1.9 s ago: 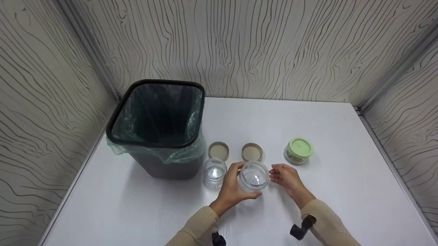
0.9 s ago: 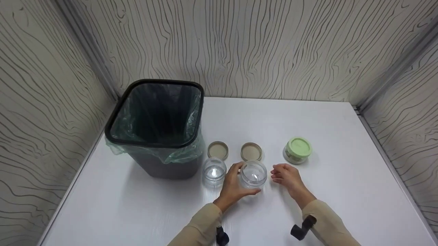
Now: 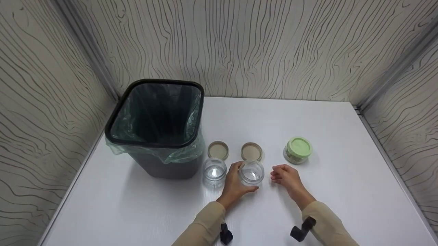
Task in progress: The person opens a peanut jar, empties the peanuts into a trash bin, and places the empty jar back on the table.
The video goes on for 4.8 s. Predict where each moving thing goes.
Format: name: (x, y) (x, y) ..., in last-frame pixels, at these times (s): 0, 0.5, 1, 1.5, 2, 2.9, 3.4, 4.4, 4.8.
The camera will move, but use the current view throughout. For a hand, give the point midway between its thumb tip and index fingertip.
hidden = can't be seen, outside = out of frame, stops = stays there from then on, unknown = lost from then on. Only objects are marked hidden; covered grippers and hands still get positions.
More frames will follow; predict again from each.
right hand: (278, 175) (279, 175) (279, 176) (280, 175) (285, 173) (295, 167) (301, 164) (306, 152) (307, 151)

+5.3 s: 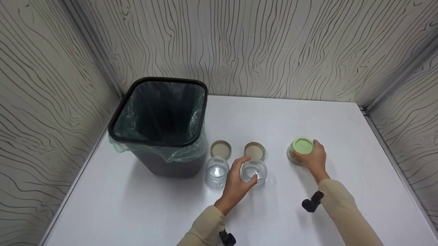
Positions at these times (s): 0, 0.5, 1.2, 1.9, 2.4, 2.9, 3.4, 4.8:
clear jar of peanuts: (298, 156) (298, 156) (297, 157) (294, 159) (291, 159) (287, 160) (282, 161) (264, 166)
green jar lid: (303, 146) (303, 146) (302, 149) (299, 150) (297, 151) (292, 152) (288, 154) (274, 161)
right hand: (310, 152) (309, 153) (309, 155) (304, 156) (302, 156) (296, 156) (291, 158) (277, 165)

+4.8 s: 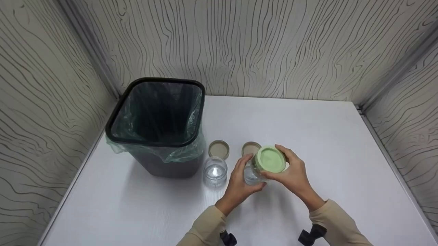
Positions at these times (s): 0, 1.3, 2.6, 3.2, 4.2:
clear jar of peanuts: (262, 165) (255, 172) (252, 178) stops
green jar lid: (271, 160) (263, 167) (262, 172) stops
left hand: (265, 174) (265, 175) (265, 182) stops
right hand: (275, 164) (265, 173) (263, 180) stops

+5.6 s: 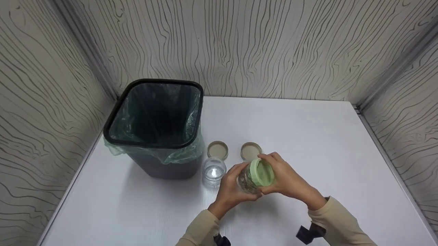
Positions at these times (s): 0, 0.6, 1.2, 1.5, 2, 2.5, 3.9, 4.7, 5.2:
green jar lid: (262, 172) (265, 174) (274, 168) (273, 167) (277, 164) (279, 165) (285, 160) (285, 157) (287, 156)
right hand: (264, 178) (265, 180) (273, 175) (274, 175) (277, 171) (280, 171) (288, 164) (290, 160) (291, 160)

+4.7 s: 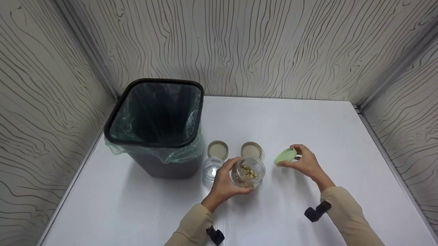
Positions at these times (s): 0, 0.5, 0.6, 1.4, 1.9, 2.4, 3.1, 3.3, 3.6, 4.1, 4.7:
clear jar of peanuts: (247, 173) (247, 174) (247, 174) (247, 175) (247, 175) (247, 174) (245, 174) (245, 173) (243, 172) (240, 169) (240, 166)
left hand: (254, 179) (254, 180) (255, 180) (254, 181) (254, 181) (252, 181) (251, 180) (250, 179) (248, 178) (246, 175) (246, 172)
right hand: (290, 160) (291, 159) (291, 159) (290, 160) (290, 160) (289, 162) (289, 162) (290, 162) (290, 160) (283, 158) (270, 160)

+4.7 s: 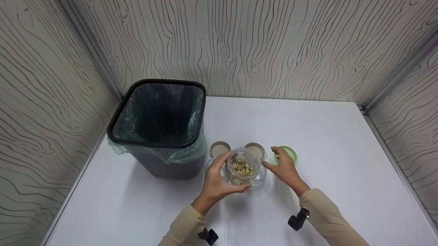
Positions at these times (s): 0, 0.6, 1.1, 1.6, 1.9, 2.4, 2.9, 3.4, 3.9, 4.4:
clear jar of peanuts: (242, 167) (244, 163) (238, 156) (235, 149) (230, 142) (218, 133) (204, 127) (187, 120) (172, 117) (164, 115)
left hand: (248, 173) (250, 171) (245, 164) (242, 156) (237, 150) (225, 141) (212, 134) (196, 129) (181, 125) (173, 123)
right hand: (273, 161) (262, 165) (255, 164) (250, 166) (243, 167) (238, 170) (229, 167) (219, 166) (208, 154) (204, 143)

